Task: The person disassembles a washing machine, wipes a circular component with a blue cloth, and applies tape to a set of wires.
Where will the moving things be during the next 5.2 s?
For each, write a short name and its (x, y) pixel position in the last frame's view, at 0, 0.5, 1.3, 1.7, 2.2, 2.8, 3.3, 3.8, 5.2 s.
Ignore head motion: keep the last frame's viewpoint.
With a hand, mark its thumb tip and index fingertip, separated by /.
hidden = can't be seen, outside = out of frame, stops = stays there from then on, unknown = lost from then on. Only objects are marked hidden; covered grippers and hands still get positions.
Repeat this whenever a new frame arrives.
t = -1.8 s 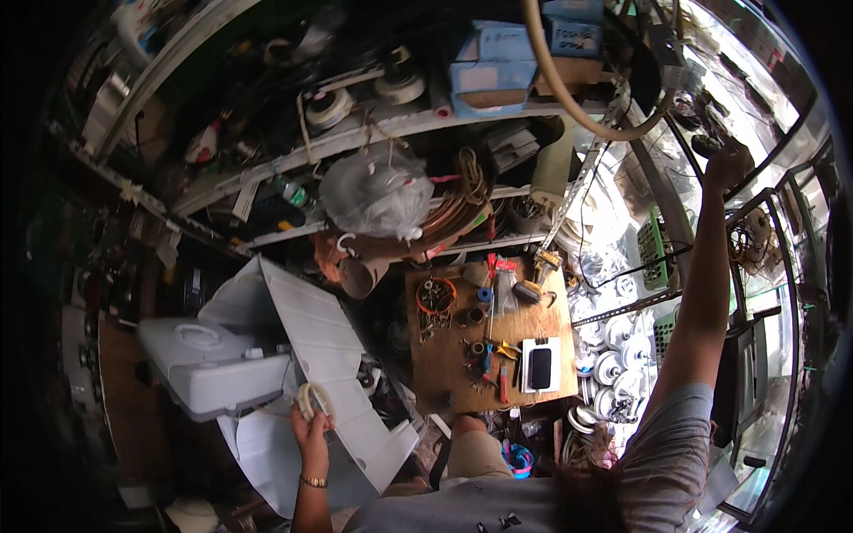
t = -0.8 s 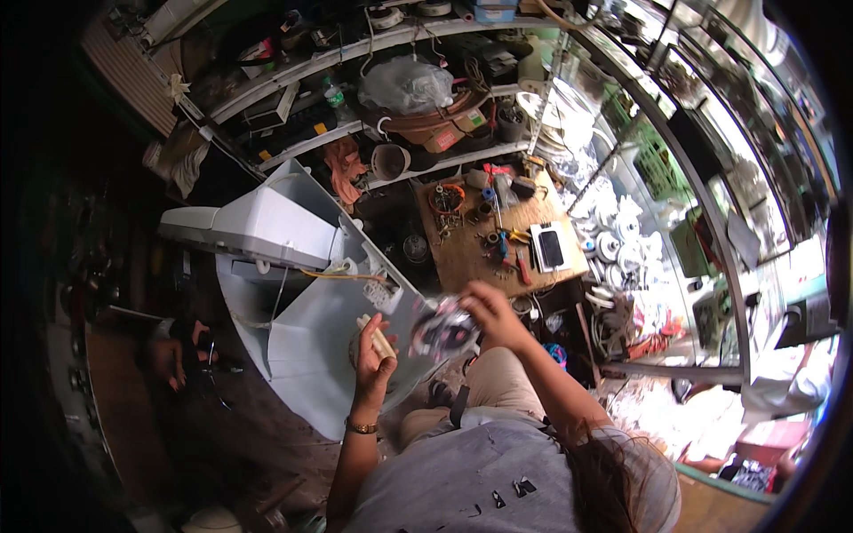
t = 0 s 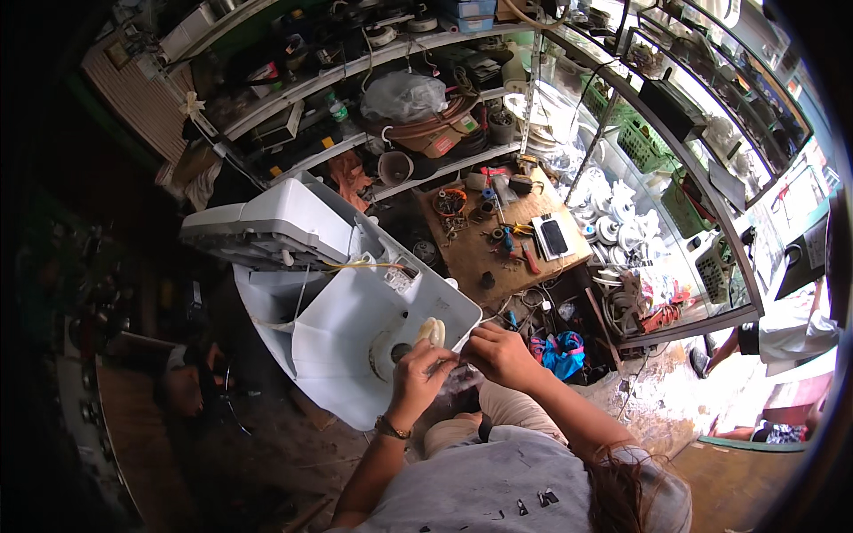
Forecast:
cream plastic ring: (431, 337) (403, 338) (458, 340) (466, 349) (481, 354) hidden hidden (289, 417) (559, 289)
round black seal with white rim: (460, 382) (449, 378) (642, 291) (650, 330) (616, 309) (505, 364) (494, 370) (526, 339) (568, 316)
clear printed plastic bag: (460, 378) (449, 375) (643, 286) (651, 322) (616, 303) (502, 367) (489, 372) (524, 340) (567, 314)
white washing machine: (344, 296) (344, 296) (344, 296) (344, 296) (344, 296) (347, 303) (349, 298) (392, 206) (392, 206)
left hand: (454, 362)/(450, 356) (435, 360)/(430, 360) (469, 356)/(470, 345) (475, 363)/(477, 352) (489, 367)/(492, 359) (308, 422)/(299, 422) (345, 424)/(335, 416) (320, 412)/(298, 400) (458, 183)/(450, 178)
right hand: (468, 359)/(472, 352) (440, 352)/(442, 352) (671, 286)/(665, 283) (681, 330)/(678, 326) (646, 303)/(642, 298) (473, 349)/(473, 317) (461, 353)/(467, 323) (497, 320)/(504, 312) (568, 290)/(568, 293)

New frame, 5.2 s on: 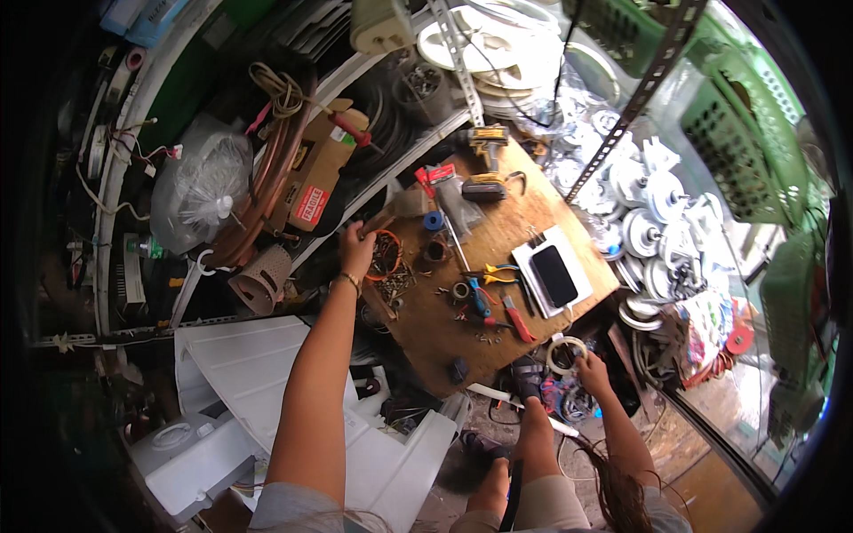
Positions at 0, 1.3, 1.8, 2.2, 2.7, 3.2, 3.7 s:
cream plastic ring: (566, 356) (582, 361) (590, 362) (588, 352) (595, 357) (596, 356) (599, 348)
round black seal with white rim: (576, 401) (590, 408) (597, 407) (601, 397) (606, 400) (609, 400) (614, 393)
clear printed plastic bag: (574, 398) (589, 405) (596, 404) (600, 394) (605, 397) (607, 398) (612, 391)
flat cardboard box with fragile sticker: (317, 173) (325, 160) (338, 134) (334, 141) (328, 131) (378, 100) (378, 100)
coil of black rubber belts: hidden hidden hidden (318, 211) (318, 211) (319, 204) (329, 227)
left hand: (373, 235)/(362, 224) (296, 185)/(313, 194) (325, 152)/(322, 148) (321, 154)/(335, 159) (310, 140)/(326, 132) (331, 188)/(347, 193) (363, 244)/(361, 239)
right hand: (578, 359)/(579, 358) (592, 366)/(595, 365) (598, 365)/(600, 365) (598, 358)/(599, 359) (605, 363)/(605, 360) (605, 361)/(611, 360) (607, 354)/(611, 356)

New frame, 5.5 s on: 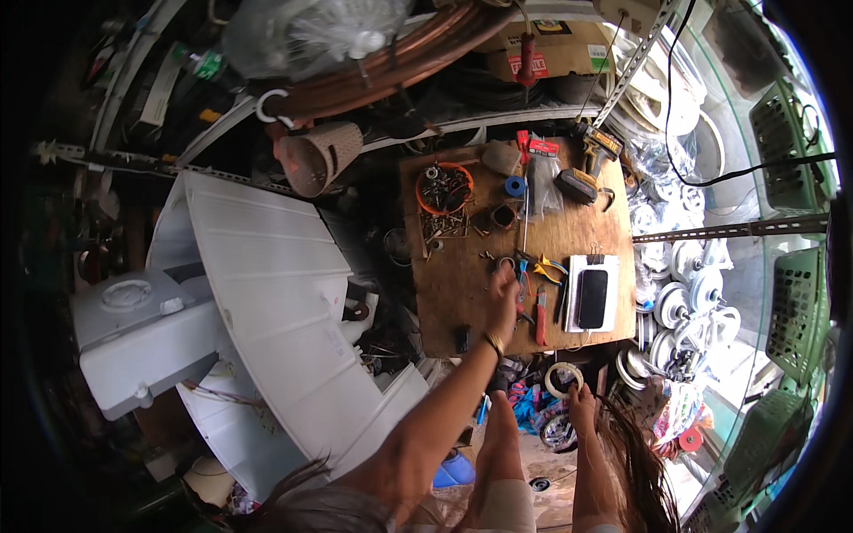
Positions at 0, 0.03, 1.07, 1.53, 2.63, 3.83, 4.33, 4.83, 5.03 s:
cream plastic ring: (564, 380) (566, 380) (530, 494) (522, 399) (530, 360) (414, 445) (394, 443) (400, 423) (406, 413)
round black seal with white rim: (558, 430) (559, 431) (485, 518) (480, 427) (484, 365) (427, 463) (415, 446) (416, 437) (418, 429)
clear printed plastic bag: (557, 426) (558, 427) (486, 514) (482, 424) (482, 363) (427, 463) (415, 446) (416, 435) (415, 425)
left hand: (516, 279)/(509, 262) (522, 296)/(515, 277) (300, 482)/(304, 476) (279, 458)/(293, 447) (334, 530)/(340, 519) (377, 461)/(379, 445) (402, 453)/(405, 442) (405, 431)/(410, 426) (405, 420)/(411, 415)
right hand: (572, 388)/(570, 389) (573, 388)/(572, 389) (529, 507)/(530, 501) (523, 414)/(526, 407) (528, 372)/(532, 360) (427, 455)/(421, 445) (437, 437)/(428, 427) (432, 417)/(432, 416) (508, 359)/(511, 352)

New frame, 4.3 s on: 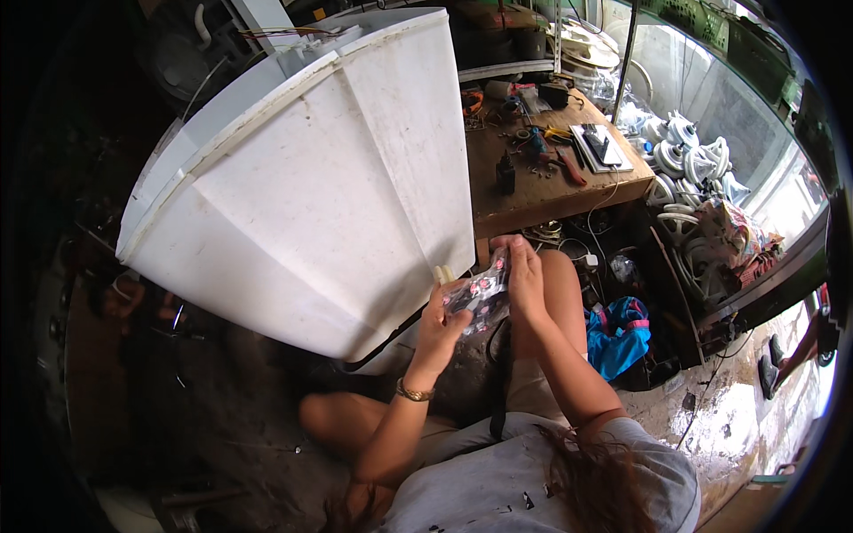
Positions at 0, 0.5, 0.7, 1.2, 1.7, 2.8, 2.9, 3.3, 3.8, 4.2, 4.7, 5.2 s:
cream plastic ring: (444, 280) (445, 277) (450, 280) (460, 282) (472, 267) (466, 286) (465, 288) (470, 294) (455, 317) (453, 311) (455, 333) (436, 323)
round black seal with white rim: (480, 296) (474, 313) (471, 315) (481, 310) (490, 300) (489, 324) (490, 324) (494, 326) (480, 334) (477, 337) (507, 294) (518, 291)
clear printed plastic bag: (480, 293) (472, 306) (465, 306) (480, 304) (488, 294) (486, 321) (487, 320) (492, 320) (514, 322) hidden hidden hidden
red utility knife: (569, 167) (569, 167) (569, 167) (569, 151) (575, 168) (534, 171) stops
left hand: (460, 299)/(460, 283) (454, 294)/(460, 287) (449, 292)/(457, 288) (462, 288)/(468, 287) (478, 275)/(479, 276) (473, 291)/(475, 297) (469, 294)/(472, 301) (467, 294)/(472, 302) (447, 311)/(454, 312) (439, 303)/(448, 311) (476, 334)/(467, 318) (396, 322)/(407, 304)
right hand: (512, 240)/(493, 246) (493, 241)/(492, 253) (553, 171)/(553, 171) (562, 159)/(567, 157) (574, 184)/(578, 179) (562, 138)/(572, 131) (549, 133)/(556, 127) (495, 297)/(498, 296) (537, 280)/(532, 290) (483, 320)/(486, 311) (539, 283)/(523, 281) (551, 273)/(526, 268)

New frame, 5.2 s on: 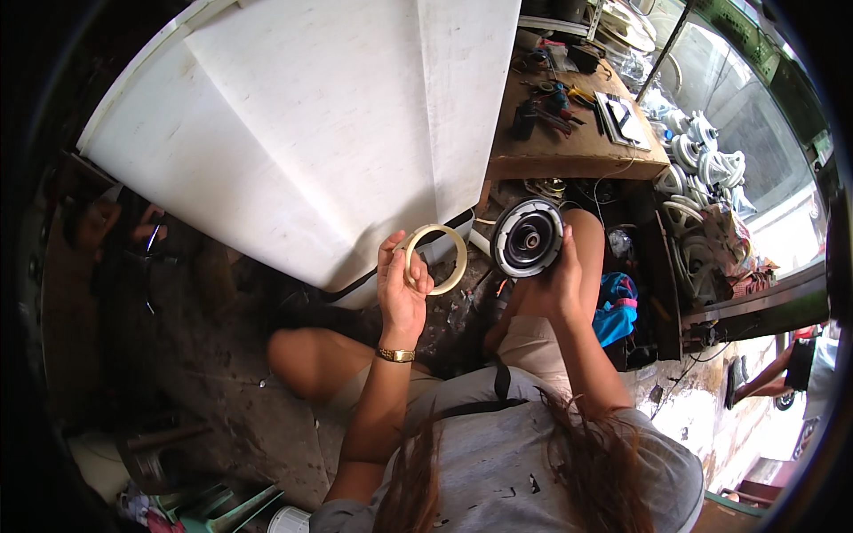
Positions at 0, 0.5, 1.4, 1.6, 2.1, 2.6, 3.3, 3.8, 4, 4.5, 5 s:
cream plastic ring: (436, 259) (443, 257) (466, 252) (464, 257) (465, 262) (466, 254) (454, 257) (458, 259) stops
round black seal with white rim: (528, 239) (500, 304) (484, 302) (488, 306) (488, 319) (488, 316) (476, 327) stops
left hand: (392, 250)/(406, 233) (417, 265)/(420, 241) (434, 268)/(435, 259) (431, 271)/(428, 270) (361, 262)/(360, 262) (429, 278)/(425, 255) (422, 278)/(416, 276) (382, 274)/(387, 278) (371, 266)/(378, 271) (426, 278)/(426, 262) (425, 284)/(421, 284)
right hand: (566, 227)/(540, 217) (482, 247)/(471, 233) (478, 244)/(473, 253) (481, 247)/(478, 256) (478, 260)/(471, 271) (472, 262)/(463, 274) (468, 266)/(463, 272) (468, 270)/(462, 279) (466, 273)/(460, 283) (472, 270)/(465, 279) (473, 272)/(468, 277)

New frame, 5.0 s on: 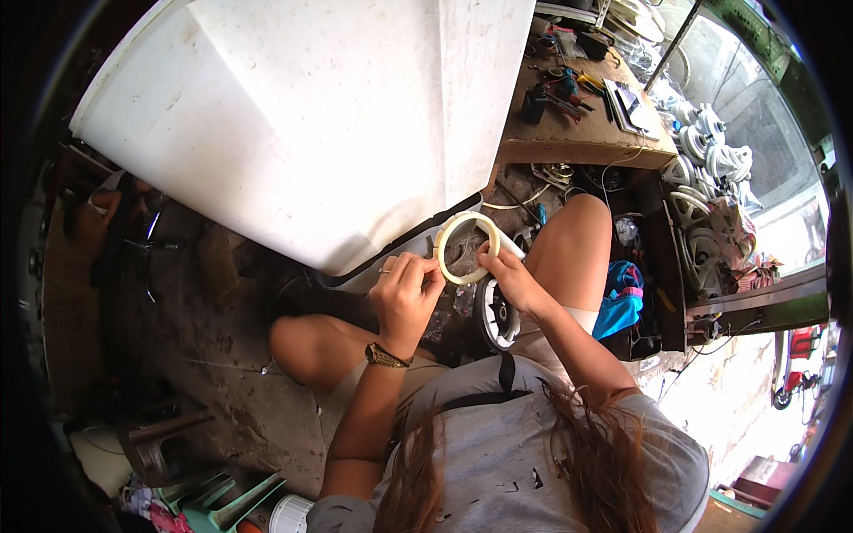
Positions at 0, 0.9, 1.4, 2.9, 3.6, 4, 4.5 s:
cream plastic ring: (467, 248) (414, 259) (454, 236) (439, 270) (439, 283) (441, 281) (446, 284)
round black seal with white rim: (497, 314) (538, 186) (553, 125) stops
red utility knife: (566, 108) (566, 108) (561, 107) (454, 252) (457, 279) (468, 273) (470, 276)
left hand: (435, 268)/(431, 267) (393, 261)/(408, 274) (448, 245)/(446, 231) (461, 265)/(434, 243) (462, 283)/(435, 258) (464, 281)/(435, 257) (471, 285)/(439, 261)
right hand: (483, 256)/(477, 261) (555, 178)/(550, 178) (560, 121)/(570, 122) (489, 256)/(475, 243) (482, 279)/(471, 263) stops

